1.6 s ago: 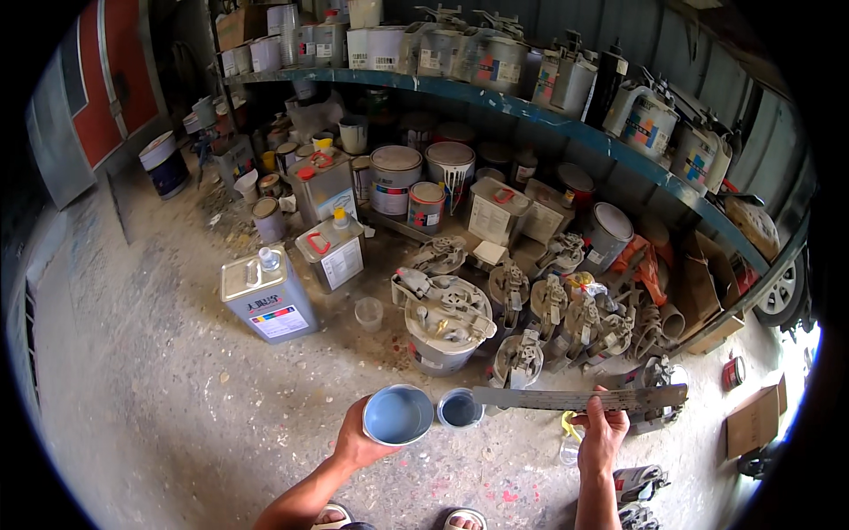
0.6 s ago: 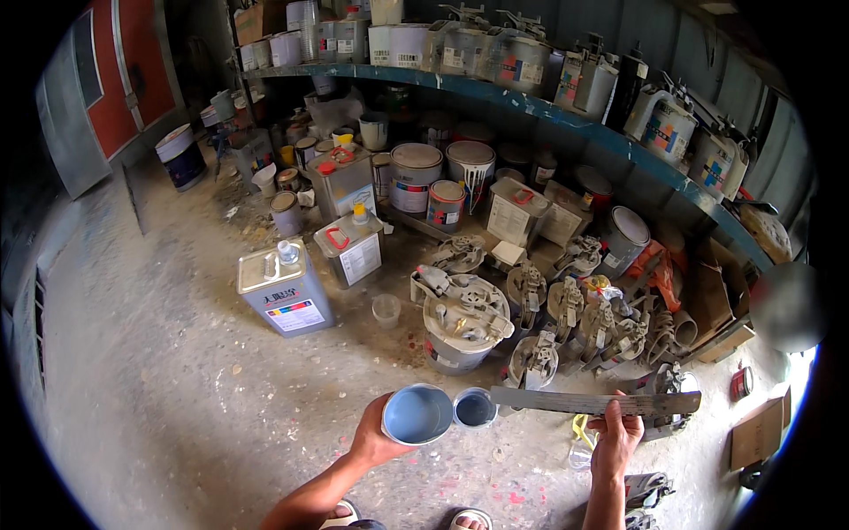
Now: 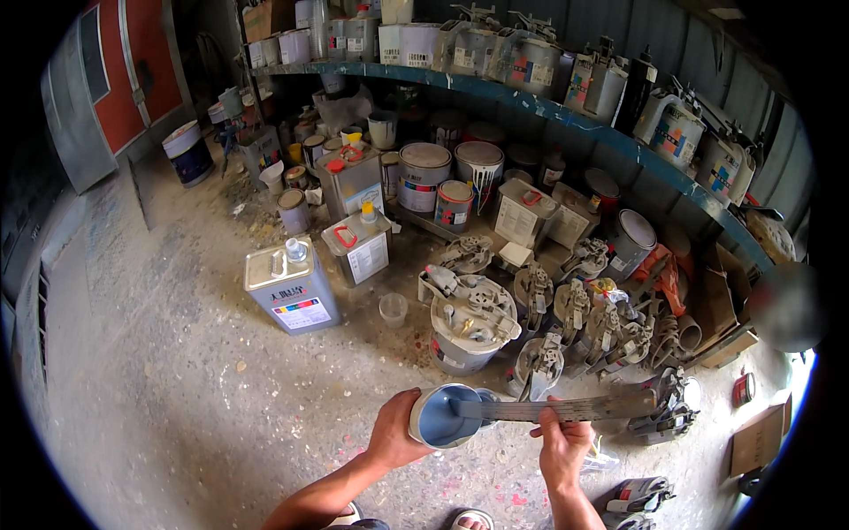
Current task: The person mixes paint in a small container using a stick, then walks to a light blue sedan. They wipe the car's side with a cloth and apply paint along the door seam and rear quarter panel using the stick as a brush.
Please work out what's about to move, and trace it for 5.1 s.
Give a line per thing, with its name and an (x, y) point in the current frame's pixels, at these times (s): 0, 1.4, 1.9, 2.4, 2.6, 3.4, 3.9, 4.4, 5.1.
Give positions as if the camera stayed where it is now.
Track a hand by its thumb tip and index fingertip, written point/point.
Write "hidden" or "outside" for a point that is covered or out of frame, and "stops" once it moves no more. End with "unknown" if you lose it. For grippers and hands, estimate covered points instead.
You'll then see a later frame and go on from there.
long metal stirring stick: (557, 409) (545, 407) (517, 400) (523, 394) (514, 399) (522, 402) (670, 229) hidden hidden
clear plastic paint mixing cup: (488, 397) (488, 397) (488, 397) (488, 397) (488, 397) (462, 424) (411, 383) hidden hidden
small open can of light blue paint: (446, 416) (450, 391) (413, 382) (383, 385) (382, 383) (382, 383) (382, 383) hidden hidden
left hand: (444, 436)/(422, 393) (448, 417)/(432, 377) (428, 408)/(402, 371) (404, 413)/(372, 387) (445, 454)/(429, 425) (475, 441)/(482, 422) (460, 439)/(432, 340) unknown
right hand: (547, 410)/(548, 399) (567, 406)/(566, 398) (504, 404)/(506, 396) (499, 400)/(510, 392) (501, 402)/(506, 398) (491, 408)/(503, 402) (547, 266)/(548, 238) unknown

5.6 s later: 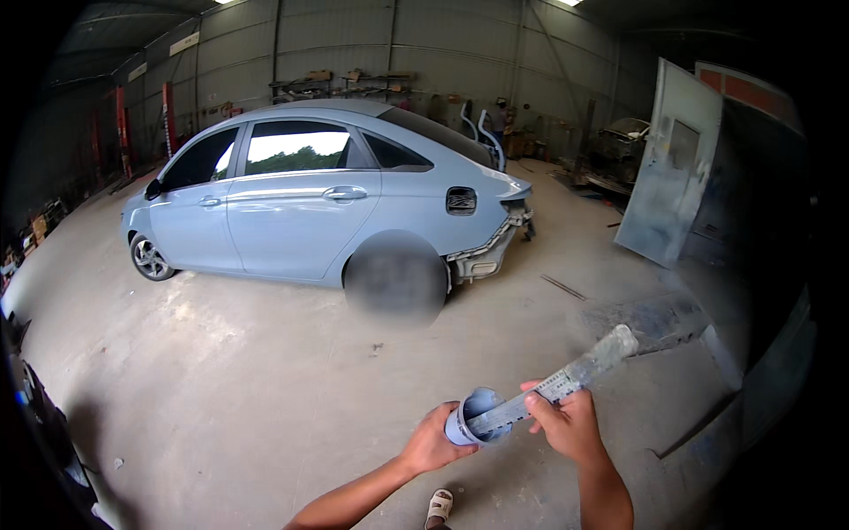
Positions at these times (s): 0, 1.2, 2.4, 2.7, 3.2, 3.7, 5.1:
long metal stirring stick: (554, 387) (507, 262) (511, 283) (506, 285) (522, 284) (521, 291) (517, 273)
clear plastic paint mixing cup: (478, 419) (457, 329) (446, 342) (457, 344) (442, 332) (445, 334) (464, 343)
left hand: (479, 447)/(463, 409) (465, 355)/(444, 326) (444, 364)/(428, 331) (450, 372)/(442, 335) (434, 356)/(420, 325) (449, 359)/(426, 331) (458, 372)/(454, 333)
right hand: (529, 395)/(527, 390) (505, 254)/(500, 261) (483, 294)/(493, 289) (480, 305)/(490, 296) (520, 271)/(527, 275) (498, 301)/(507, 292) (502, 278)/(508, 286)

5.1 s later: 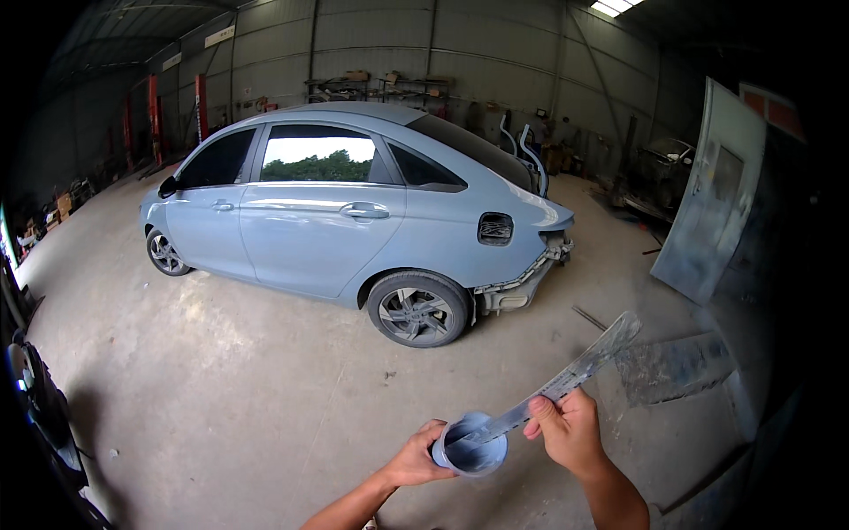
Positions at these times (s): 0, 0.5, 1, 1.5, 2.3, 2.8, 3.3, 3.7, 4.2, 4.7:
long metal stirring stick: (554, 390) (522, 348) (477, 290) (415, 280) (418, 198) (425, 186) (424, 198) (424, 199) (405, 189) (339, 181)
clear plastic paint mixing cup: (471, 445) (461, 421) (416, 406) (392, 360) (399, 252) (401, 243) (404, 251) (405, 250) (395, 234) (331, 221)
left hand: (458, 472)/(461, 427) (469, 452)/(445, 420) (428, 435)/(408, 402) (396, 385)/(376, 352) (401, 266)/(386, 254) (404, 251)/(397, 241) (410, 256)/(400, 250) (411, 255)/(400, 250) (401, 238)/(389, 231) (335, 228)/(322, 223)
right hand: (532, 398)/(539, 402) (516, 343)/(517, 355) (486, 249)/(486, 265) (389, 284)/(396, 284) (407, 201)/(409, 209) (428, 175)/(428, 180) (427, 188)/(426, 193) (426, 189)/(426, 194) (400, 191)/(401, 195) (334, 182)/(335, 187)

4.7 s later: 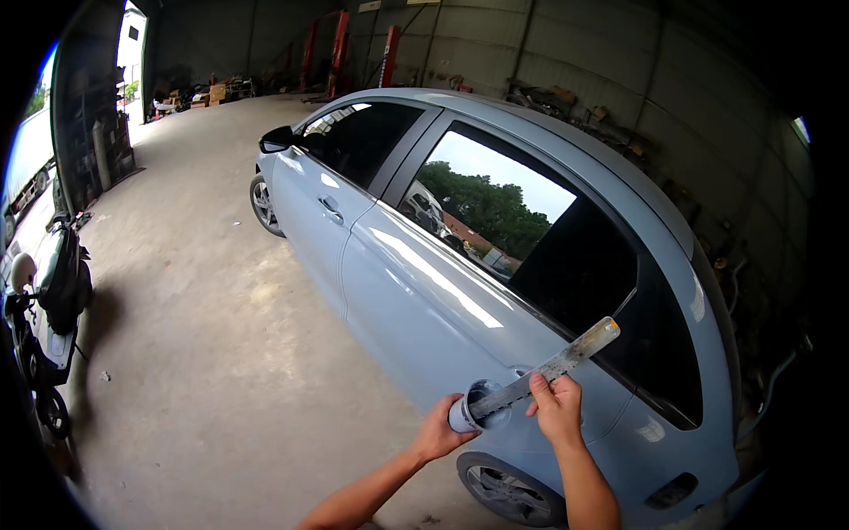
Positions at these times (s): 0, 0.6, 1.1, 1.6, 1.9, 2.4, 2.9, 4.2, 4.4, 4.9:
long metal stirring stick: (547, 372) (450, 253) (409, 203) (402, 197) (402, 194) (371, 185) (234, 203) (118, 165) (121, 156) (123, 139)
clear plastic paint mixing cup: (479, 408) (386, 324) (366, 282) (354, 258) (358, 259) (341, 248) (225, 264) (113, 204) (114, 193) (117, 169)
left hand: (479, 431)/(462, 397) (395, 342)/(380, 318) (368, 296)/(361, 277) (351, 270)/(352, 256) (353, 269)/(355, 256) (335, 256)/(350, 240) (224, 277)/(229, 259) (118, 205)/(111, 204) (118, 193)/(113, 192) (120, 168)/(117, 167)
right hand: (537, 371)/(530, 378) (466, 229)/(461, 238) (418, 187)/(415, 194) (410, 184)/(408, 192) (411, 180)/(409, 188) (358, 187)/(362, 196) (226, 207)/(231, 209) (117, 162)/(118, 167) (123, 148)/(122, 152) (120, 140)/(121, 143)

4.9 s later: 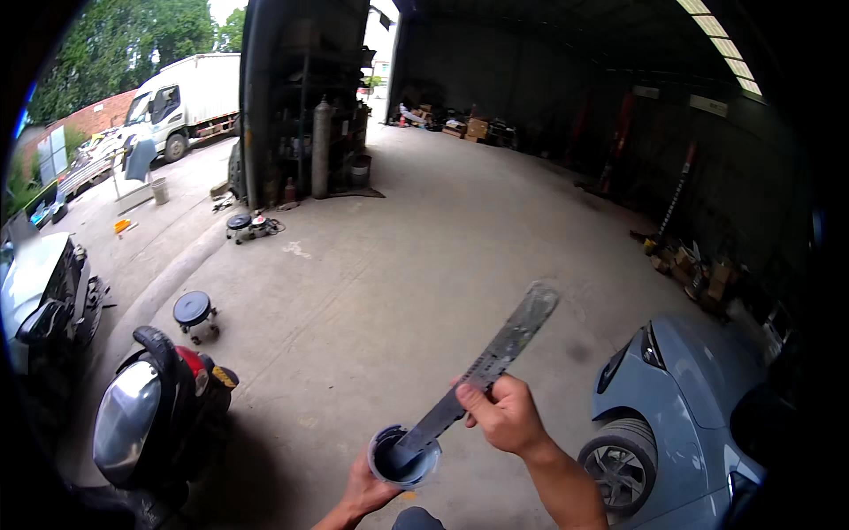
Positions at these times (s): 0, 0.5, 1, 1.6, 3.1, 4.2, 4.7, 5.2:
long metal stirring stick: (480, 378) (416, 227) (356, 175) (277, 147) (168, 140) (185, 121) (171, 121) (159, 120)
clear plastic paint mixing cup: (403, 458) (383, 288) (338, 224) (263, 190) (163, 166) (178, 143) (171, 145) (161, 146)
left hand: (424, 473)/(405, 437) (401, 302)/(387, 276) (344, 229)/(335, 223) (269, 190)/(260, 188) (166, 166)/(160, 167) (175, 145)/(180, 142) (166, 147)/(173, 144) (157, 148)/(165, 145)
right hand: (463, 385)/(457, 388) (410, 232)/(417, 244) (357, 168)/(358, 174) (280, 137)/(280, 142) (169, 134)/(169, 137) (186, 116)/(187, 118) (173, 117)/(173, 119) (160, 116)/(160, 118)

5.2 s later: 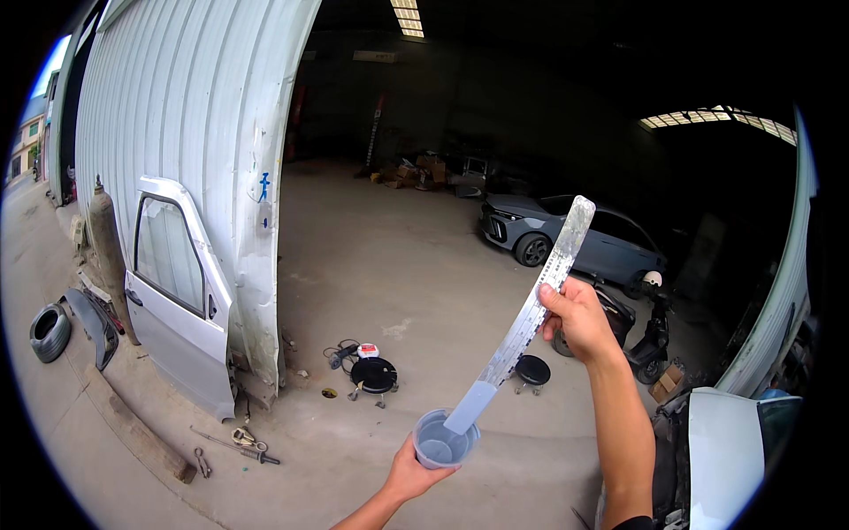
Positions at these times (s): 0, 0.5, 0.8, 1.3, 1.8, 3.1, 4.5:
long metal stirring stick: (529, 318) (519, 363) (515, 367) (508, 369) (536, 337) hidden hidden
left hand: (459, 465)/(434, 424) (464, 460)/(439, 424) (448, 454)/(429, 423) (458, 452)/(434, 422) (456, 461)/(433, 423) (391, 499)/(361, 453) unknown
right hand: (540, 286)/(535, 301) (506, 373)/(507, 381) (495, 391)/(488, 383) (497, 385)/(493, 389) (551, 318)/(544, 319) unknown

